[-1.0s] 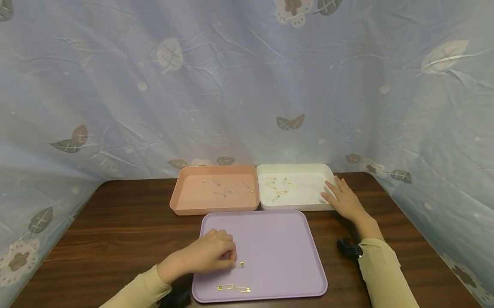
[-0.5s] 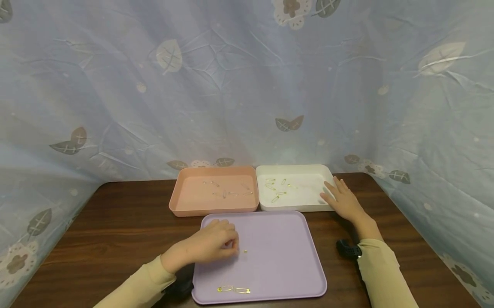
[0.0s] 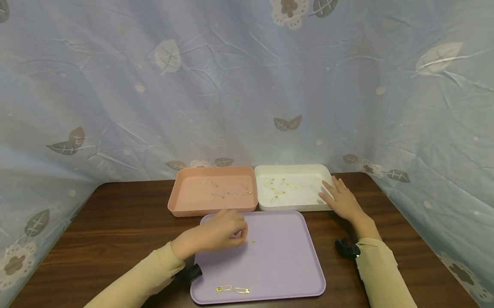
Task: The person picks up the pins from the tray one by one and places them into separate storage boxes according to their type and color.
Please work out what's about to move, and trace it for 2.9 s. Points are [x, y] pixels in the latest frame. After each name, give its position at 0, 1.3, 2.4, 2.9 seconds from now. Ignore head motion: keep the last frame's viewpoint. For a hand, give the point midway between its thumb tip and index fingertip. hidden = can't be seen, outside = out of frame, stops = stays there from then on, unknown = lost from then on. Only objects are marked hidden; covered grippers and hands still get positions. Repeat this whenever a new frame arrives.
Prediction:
gold safety pin: [251, 241] [286, 202] [299, 175] hidden
left hand: [242, 238] [279, 201] [293, 174] unknown

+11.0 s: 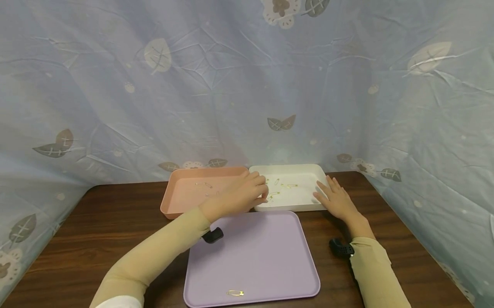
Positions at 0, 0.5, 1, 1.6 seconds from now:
gold safety pin: [268, 201] [275, 184] [282, 174] hidden
left hand: [264, 199] [270, 184] [278, 174] unknown

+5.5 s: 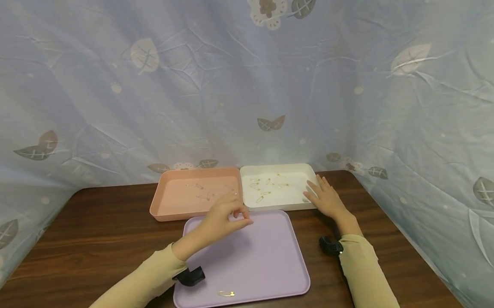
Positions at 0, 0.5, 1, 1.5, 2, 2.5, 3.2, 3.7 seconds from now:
left hand: [249, 221] [231, 238] [224, 260] [225, 283] [220, 288] stops

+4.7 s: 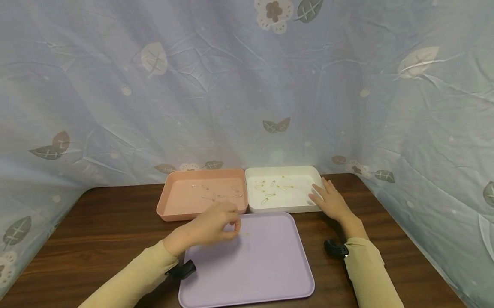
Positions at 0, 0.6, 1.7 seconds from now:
gold safety pin: [245, 234] [259, 210] hidden
left hand: [236, 231] [252, 209] unknown

